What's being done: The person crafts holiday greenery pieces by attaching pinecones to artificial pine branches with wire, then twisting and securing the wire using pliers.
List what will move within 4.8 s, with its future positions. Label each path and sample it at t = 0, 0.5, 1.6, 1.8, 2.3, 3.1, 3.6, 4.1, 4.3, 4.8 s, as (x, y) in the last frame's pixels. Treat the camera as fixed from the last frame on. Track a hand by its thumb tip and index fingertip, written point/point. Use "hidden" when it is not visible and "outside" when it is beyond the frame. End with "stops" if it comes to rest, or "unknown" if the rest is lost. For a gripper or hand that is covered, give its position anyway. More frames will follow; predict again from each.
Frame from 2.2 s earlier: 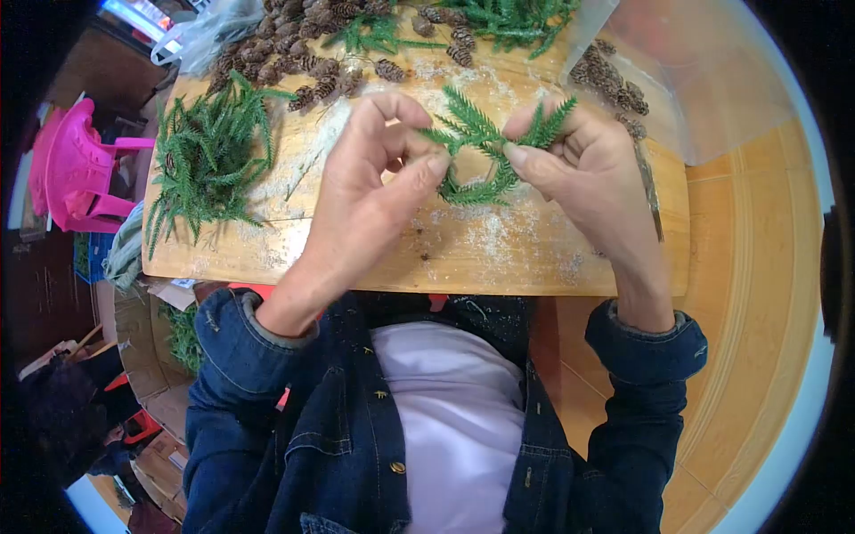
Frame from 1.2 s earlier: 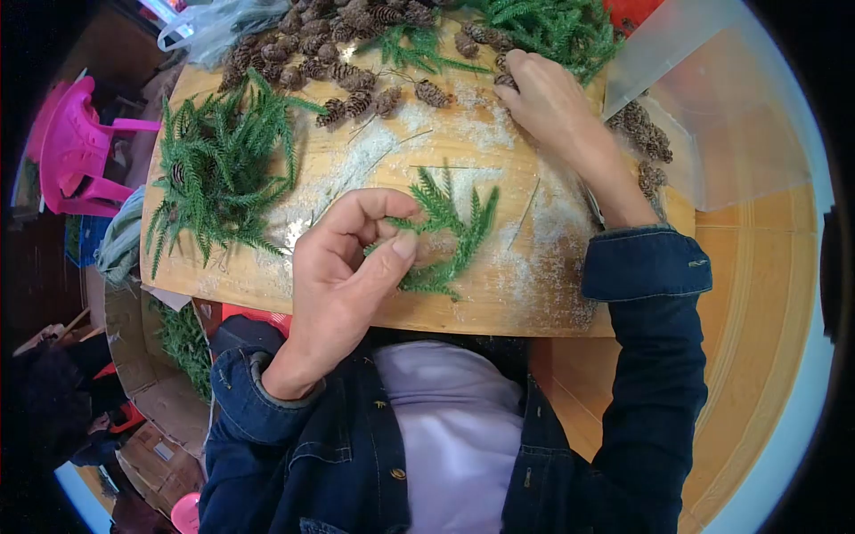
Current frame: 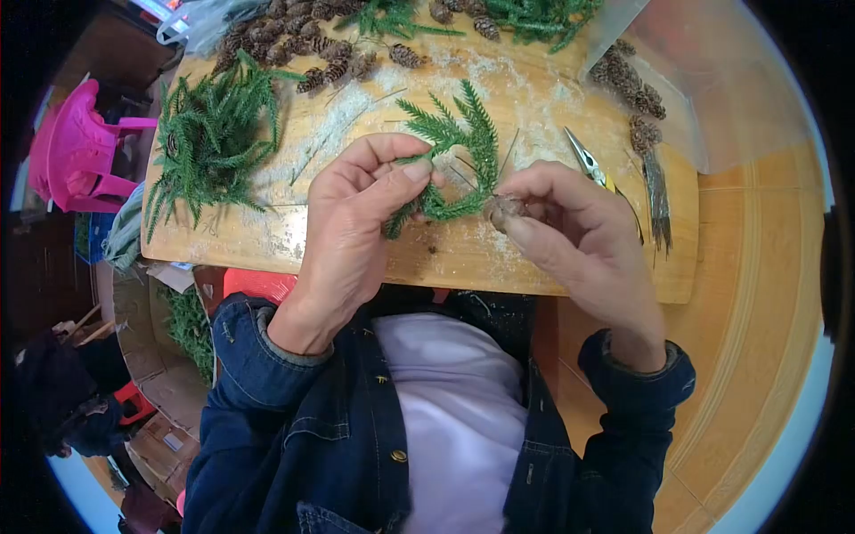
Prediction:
green artificial pine sprig ring: (449, 160) (472, 173) (486, 191) (491, 195) (506, 200) (510, 199) (514, 210) (512, 214) (516, 213) (522, 218)
small brown wired pinecone: (506, 212) (512, 217) (501, 209) (504, 211) (518, 219) (515, 230) (512, 242) stops
left hand: (420, 165)/(422, 146) (446, 184)/(443, 162) (470, 203)/(479, 197) (474, 204)/(486, 199) (500, 207)/(502, 191) (506, 202)/(506, 194) (502, 221)/(502, 218) (498, 222)/(499, 216) (502, 219)/(503, 213) (506, 219)/(510, 213)
right hand: (513, 230)/(504, 203) (514, 233)/(512, 208) (505, 220)/(506, 197) (510, 226)/(516, 205) (512, 231)/(524, 214) (512, 245)/(536, 220) (534, 208)/(546, 202) (541, 198)/(549, 185) (545, 206)/(553, 189) (544, 216)/(553, 205)

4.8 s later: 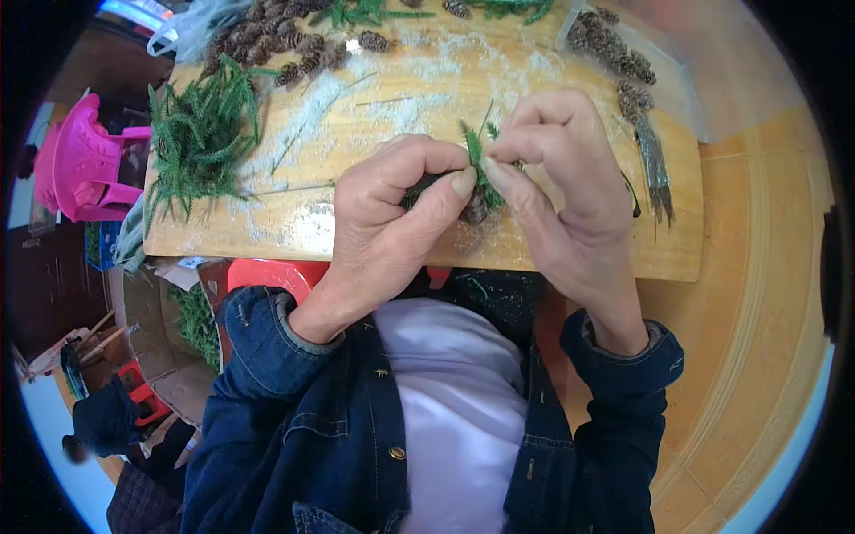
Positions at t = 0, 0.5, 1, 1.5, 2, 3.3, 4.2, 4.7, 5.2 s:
green artificial pine sprig ring: (476, 176) (478, 188) (460, 172) (459, 169) (448, 187) (474, 229) (467, 210) (476, 208) (467, 223)
small brown wired pinecone: (473, 208) (463, 215) (444, 213) hidden hidden (451, 251) hidden hidden hidden
left hand: (462, 181)/(466, 174) (463, 185)/(469, 184) (441, 179)/(445, 174) (444, 192)/(441, 182) (447, 202)/(451, 189) (470, 217)/(469, 214) (450, 207)/(458, 189) (465, 225)/(474, 212) (460, 218)/(461, 204)
right hand: (498, 171)/(503, 156) (497, 176)/(495, 147) (469, 179)/(464, 130) (468, 171)/(491, 143) (473, 178)/(471, 163) (504, 211)/(503, 198) (513, 209)/(524, 201) (500, 237)/(521, 232) (522, 215)/(519, 188)

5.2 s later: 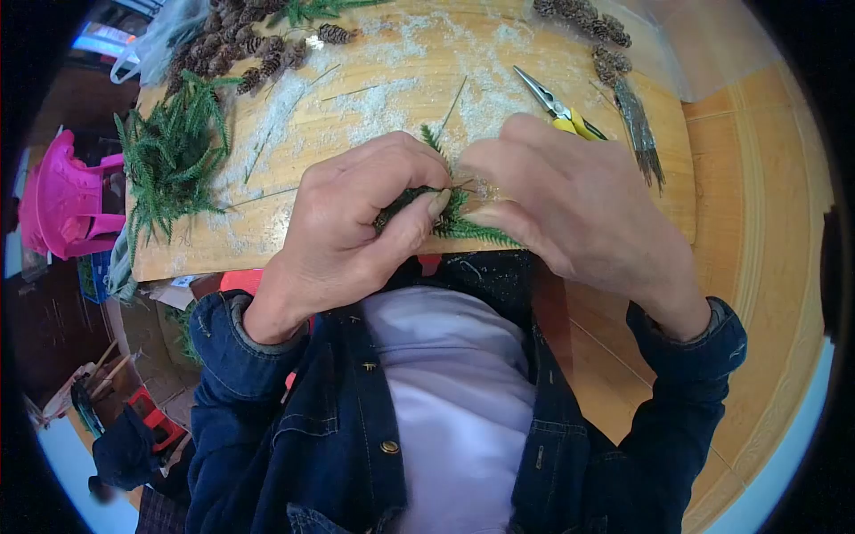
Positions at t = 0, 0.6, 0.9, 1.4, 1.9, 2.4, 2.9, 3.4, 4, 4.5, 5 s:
green artificial pine sprig ring: (444, 208) (415, 179) (412, 178) (402, 185) (403, 191) (404, 191) (407, 192) (402, 205) (396, 201) (404, 206) (407, 208)
small brown wired pinecone: hidden (400, 199) (395, 199) (388, 206) (389, 212) (391, 212) (395, 211) (388, 207) (381, 208) (391, 217) (392, 223)
yellow and black needle-nose pliers: (568, 121) (566, 121) (567, 124) (592, 142) (514, 196) (507, 189) (505, 189) (502, 187) (510, 188) (502, 198) (516, 208)
left hand: (435, 204)/(435, 189) (402, 166)/(406, 161) (395, 158)/(403, 151) (389, 164)/(396, 156) (386, 163)/(396, 151) (389, 167)/(399, 153) (396, 168)/(403, 154) (390, 154)/(401, 155) (383, 152)/(391, 151) (396, 165)/(403, 161) (390, 175)/(401, 139)
right hand: (501, 194)/(494, 165) (582, 164)/(596, 145) (584, 174)/(598, 150) (615, 181)/(615, 159) (556, 267)/(544, 221) (545, 264)/(542, 231) (545, 258)/(536, 226) (539, 233)/(535, 212) (540, 237)/(527, 210) (542, 232)/(527, 215) (553, 288)/(536, 248)

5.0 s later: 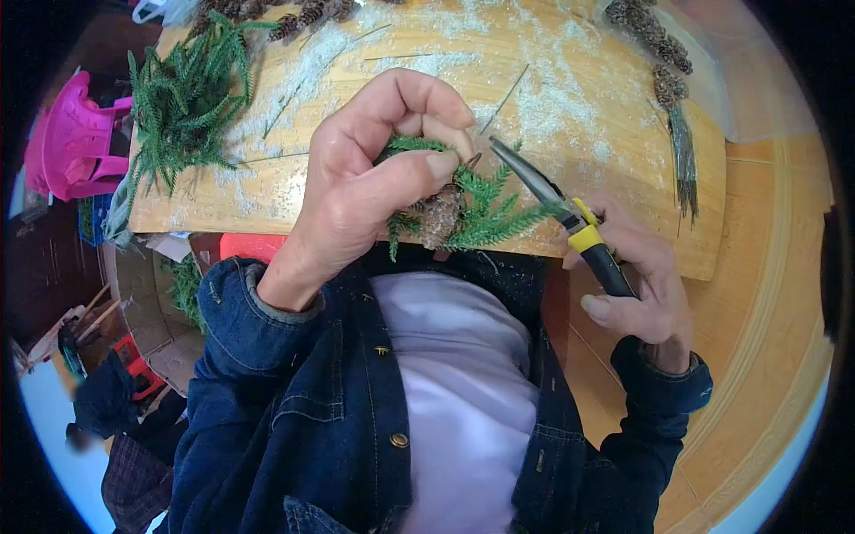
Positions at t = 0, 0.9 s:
right hand: (594, 315)/(578, 265) (582, 298)/(574, 274)

